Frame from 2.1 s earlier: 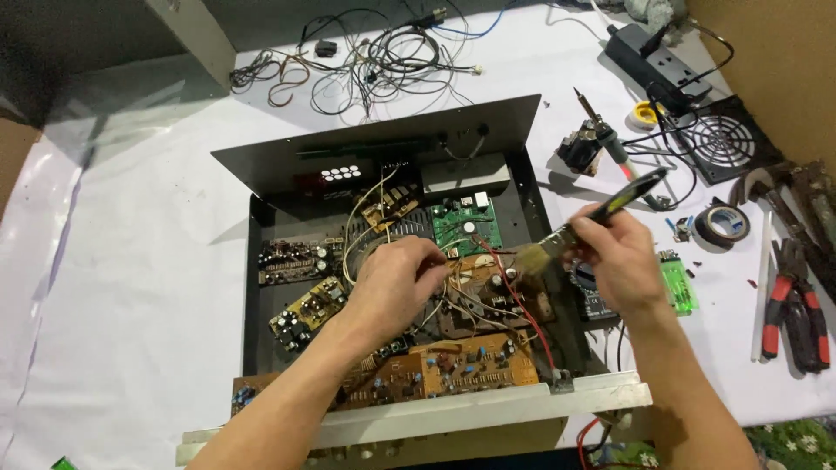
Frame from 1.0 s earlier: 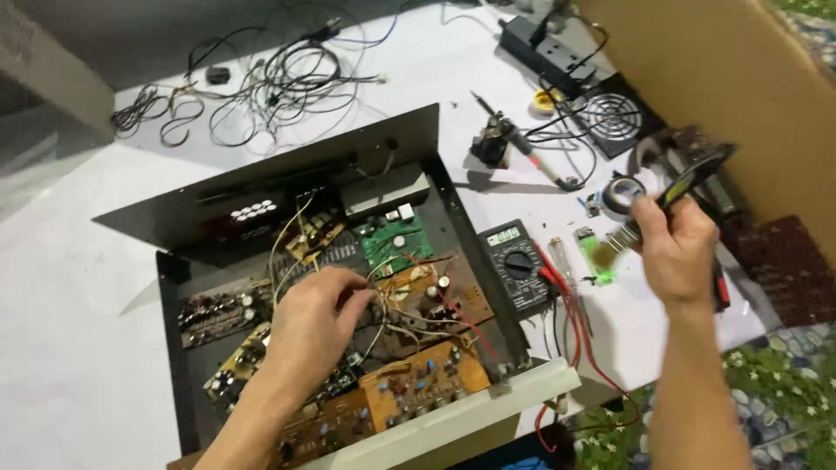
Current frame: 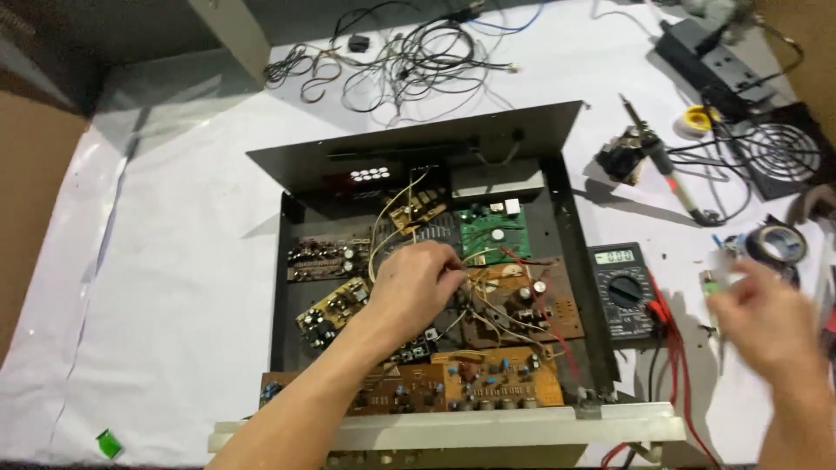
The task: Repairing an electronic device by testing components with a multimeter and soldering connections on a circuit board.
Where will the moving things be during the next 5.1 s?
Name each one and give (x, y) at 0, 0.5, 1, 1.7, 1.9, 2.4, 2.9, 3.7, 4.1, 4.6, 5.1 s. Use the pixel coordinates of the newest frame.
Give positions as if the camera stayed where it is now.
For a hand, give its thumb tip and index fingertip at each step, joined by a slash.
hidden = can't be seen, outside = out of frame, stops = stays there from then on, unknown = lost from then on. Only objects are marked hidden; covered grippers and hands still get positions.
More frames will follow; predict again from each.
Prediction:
paintbrush with black handle: (773, 278) (710, 288) (710, 288) (710, 288) (710, 288) (710, 288) (710, 288) hidden hidden hidden hidden
clear-handled tester screwdriver: (713, 305) (582, 205) (579, 223) (559, 229) (562, 228) (551, 235) stops
left hand: (463, 274)/(453, 280) (455, 270)/(444, 275) (477, 286)/(476, 276) (473, 292)/(475, 283) (469, 290)/(470, 284) (467, 297)/(469, 284) (467, 291)/(470, 283) (454, 267)/(455, 260) stops
right hand: (716, 295)/(727, 271) (599, 186)/(591, 193) (587, 204)/(582, 218) (563, 215)/(558, 227) (569, 213)/(561, 223) (550, 221)/(546, 233) (547, 223)/(546, 235) (550, 219)/(549, 230) stops

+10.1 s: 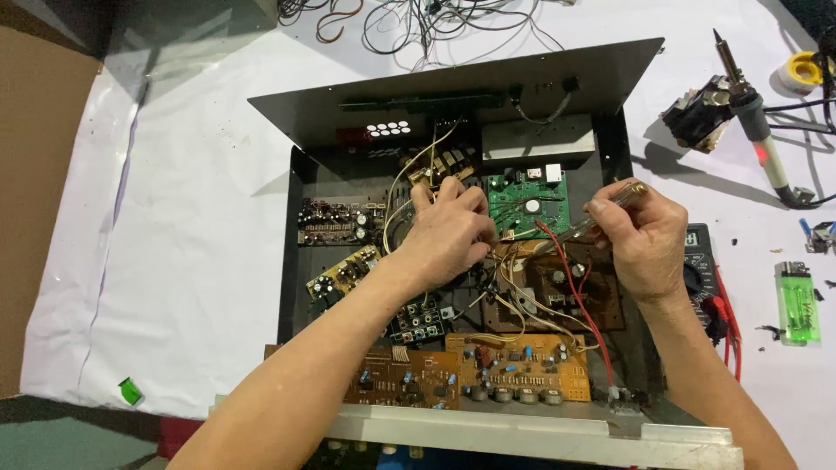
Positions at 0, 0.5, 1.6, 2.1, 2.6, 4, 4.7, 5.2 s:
clear-handled tester screwdriver: (590, 223) (610, 218) (616, 221) (617, 220) (620, 219) (618, 220) (601, 227) (602, 227)
left hand: (489, 251)/(489, 248) (469, 221)/(485, 217) (512, 279)/(500, 276) (521, 288)/(509, 277) (532, 290)/(520, 288) (536, 303)/(529, 282) (533, 297)/(527, 289) (520, 289)/(527, 288)
right hand: (597, 200)/(593, 215) (622, 194)/(612, 208) (633, 193)/(623, 209) (634, 192)/(622, 208) (635, 191)/(623, 208) (635, 191)/(620, 208) (609, 190)/(603, 207) (607, 189)/(603, 207)

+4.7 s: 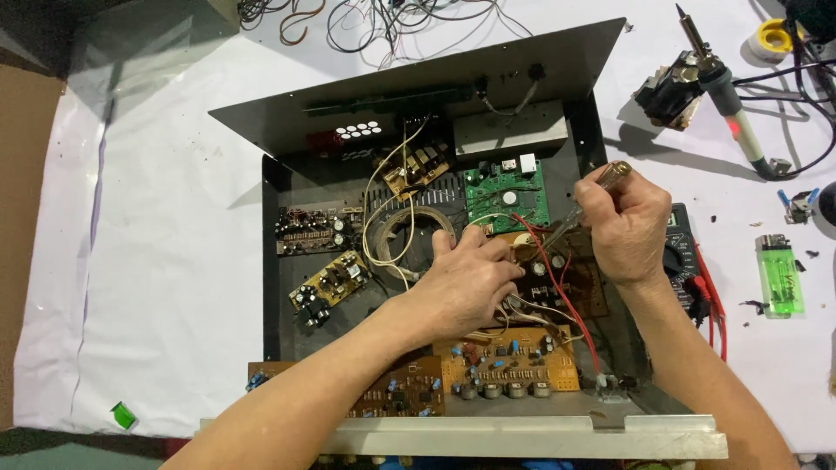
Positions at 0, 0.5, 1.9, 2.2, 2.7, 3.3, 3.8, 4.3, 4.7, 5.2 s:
clear-handled tester screwdriver: (577, 214) (578, 214) (581, 210) (578, 210) (577, 209) (600, 198) (600, 204) (572, 259) (551, 261) (566, 259)
left hand: (515, 290)/(509, 282) (501, 283)/(508, 281) (511, 291)/(504, 286) (512, 291)/(502, 286) (509, 291)/(498, 287) (484, 233)/(477, 226) (462, 241)/(446, 260) (433, 282)/(416, 290) (435, 291)/(426, 295) (461, 297)/(444, 296)
right hand: (582, 177)/(578, 195) (580, 176)/(578, 194) (577, 175)/(574, 193) (579, 175)/(577, 193) (578, 174)/(577, 192) (607, 167)/(596, 187) (621, 171)/(607, 189) (585, 232)/(569, 241) (562, 248)/(554, 244) (576, 236)/(564, 242)

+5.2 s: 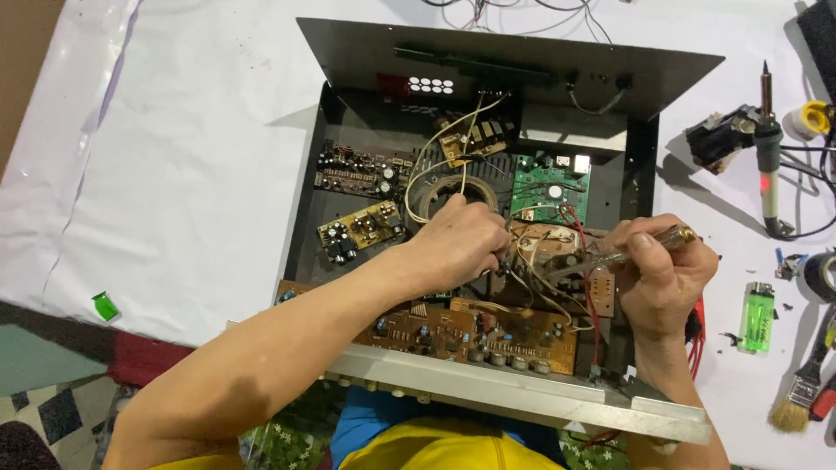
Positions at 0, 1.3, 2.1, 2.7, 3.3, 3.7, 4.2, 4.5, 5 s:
clear-handled tester screwdriver: (617, 256) (579, 279) (569, 275) (564, 269) (570, 264) (577, 266) (589, 264) (604, 258) (630, 268)
left hand: (494, 269)/(481, 264) (470, 220)/(455, 201) (473, 228)/(454, 214) (476, 230)/(456, 213) (570, 458)/(560, 448) (558, 437)/(556, 431) (496, 395)/(450, 442) unknown
right hand: (635, 238)/(618, 241) (567, 280)/(564, 272) (555, 279)/(552, 272) (561, 270)/(557, 262) (568, 263)/(564, 256) (579, 260)/(572, 257) (600, 255)/(585, 257) (621, 247)/(604, 247) (653, 250)/(639, 257)

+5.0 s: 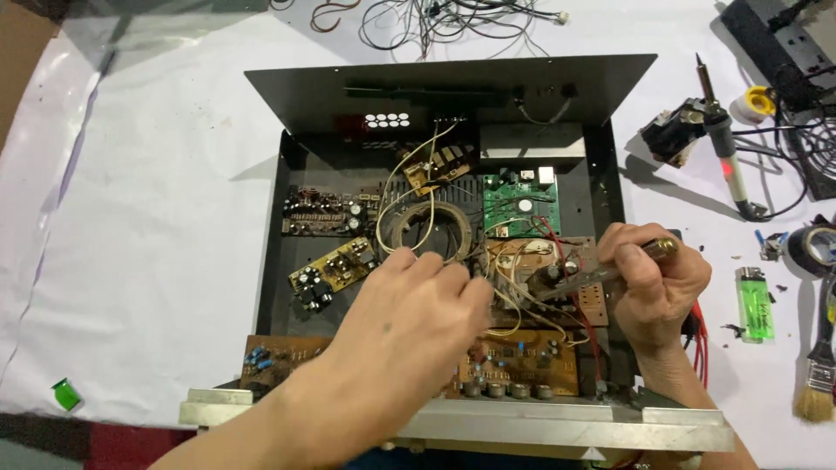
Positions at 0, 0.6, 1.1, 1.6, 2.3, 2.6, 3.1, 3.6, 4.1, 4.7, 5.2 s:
clear-handled tester screwdriver: (606, 272) (578, 268) (579, 268) (573, 269) (572, 264) (569, 265) (569, 264) (571, 263) (570, 263) (574, 262) (583, 257)
left hand: (451, 314)/(459, 321) (452, 285)/(448, 277) (451, 287)/(451, 275) (462, 297)/(467, 278) (434, 252)/(433, 244) (446, 269)/(438, 259) (445, 262)/(438, 260) (440, 240)/(436, 251) (436, 219)/(435, 229) (442, 260)/(437, 267) (443, 271)/(442, 266)
right hand: (624, 249)/(612, 259) (571, 246)/(568, 267) (570, 243)/(569, 267) (567, 245)/(565, 266) (569, 239)/(569, 256) (571, 243)/(568, 256) (573, 241)/(570, 254) (574, 240)/(569, 255) (575, 240)/(570, 255) (575, 235)/(570, 256) (599, 224)/(583, 247)

